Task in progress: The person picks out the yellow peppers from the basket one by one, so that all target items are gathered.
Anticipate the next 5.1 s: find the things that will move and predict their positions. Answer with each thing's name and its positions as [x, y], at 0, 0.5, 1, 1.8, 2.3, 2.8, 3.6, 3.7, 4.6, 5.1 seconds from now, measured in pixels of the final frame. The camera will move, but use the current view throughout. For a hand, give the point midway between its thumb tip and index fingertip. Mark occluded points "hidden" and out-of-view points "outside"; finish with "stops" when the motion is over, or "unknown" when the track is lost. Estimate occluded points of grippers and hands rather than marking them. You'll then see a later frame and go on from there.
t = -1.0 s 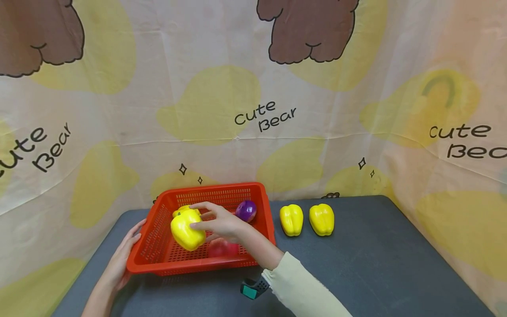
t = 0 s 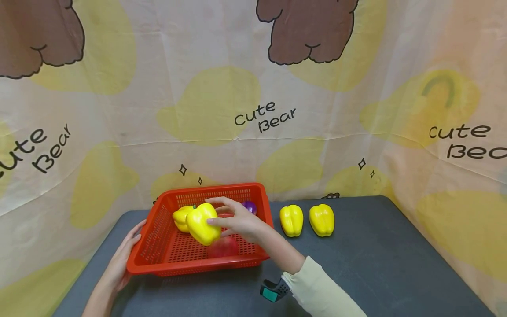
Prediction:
yellow bell pepper: [204, 225] [211, 223] [221, 222] [239, 222] [249, 221] [259, 221] [274, 222] [276, 223] [292, 226] [296, 228]
right hand: [203, 213] [212, 211] [222, 210] [241, 210] [252, 210] [263, 210] [279, 211] [280, 211] [297, 216] [301, 220]

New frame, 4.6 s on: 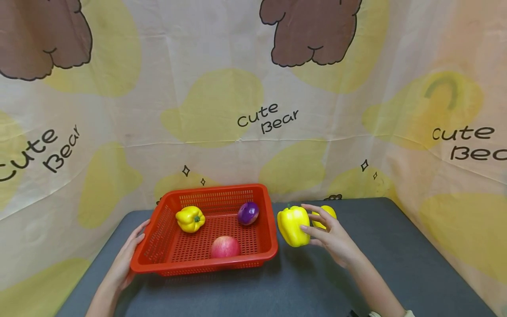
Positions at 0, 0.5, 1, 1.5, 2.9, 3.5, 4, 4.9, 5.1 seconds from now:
yellow bell pepper: [294, 226] [297, 229] [302, 233] [304, 237] [302, 243] [300, 246] stops
right hand: [298, 217] [302, 220] [305, 223] [308, 225] [305, 232] [303, 235] [303, 237] stops

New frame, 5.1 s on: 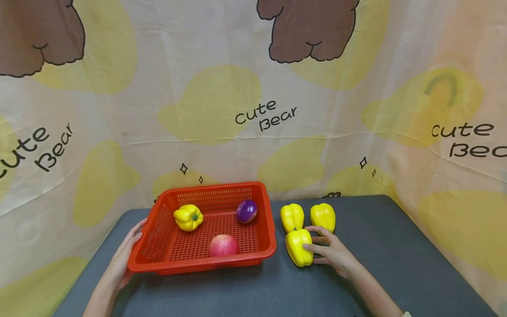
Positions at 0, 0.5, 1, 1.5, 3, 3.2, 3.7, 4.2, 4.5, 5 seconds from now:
right hand: [301, 238] [301, 239] [302, 238] [307, 237] [317, 231] [315, 228] [306, 219] [295, 208] [284, 204] [268, 196]

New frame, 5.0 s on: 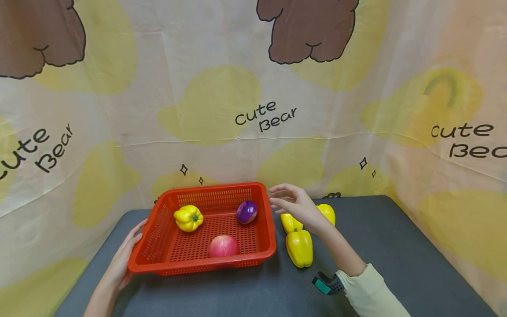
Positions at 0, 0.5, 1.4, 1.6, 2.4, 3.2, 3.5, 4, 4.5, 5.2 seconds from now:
right hand: [268, 196] [252, 194] [227, 193] [223, 193] [207, 194] [189, 198] [186, 200] [183, 202] [183, 209] [182, 212]

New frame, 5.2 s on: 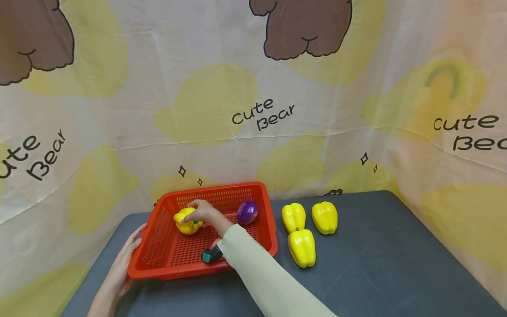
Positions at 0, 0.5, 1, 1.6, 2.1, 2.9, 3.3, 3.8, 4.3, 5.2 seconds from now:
yellow bell pepper: [189, 221] [189, 221] [189, 218] [188, 217] [188, 216] [191, 214] [192, 213] [194, 215] [195, 215] [198, 214]
right hand: [181, 215] [182, 214] [183, 211] [185, 209] [186, 207] [189, 205] [189, 204] [191, 204] [190, 206] [196, 208]

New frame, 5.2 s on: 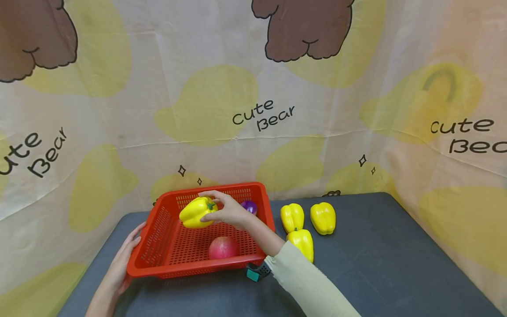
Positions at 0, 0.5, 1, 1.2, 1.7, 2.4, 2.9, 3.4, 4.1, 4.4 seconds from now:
yellow bell pepper: [198, 213] [200, 213] [206, 213] [207, 214] [211, 214] [218, 212] [222, 213] [225, 213] [232, 213] [236, 213]
right hand: [196, 207] [202, 208] [206, 206] [209, 206] [213, 207] [220, 203] [223, 202] [226, 201] [232, 200] [236, 200]

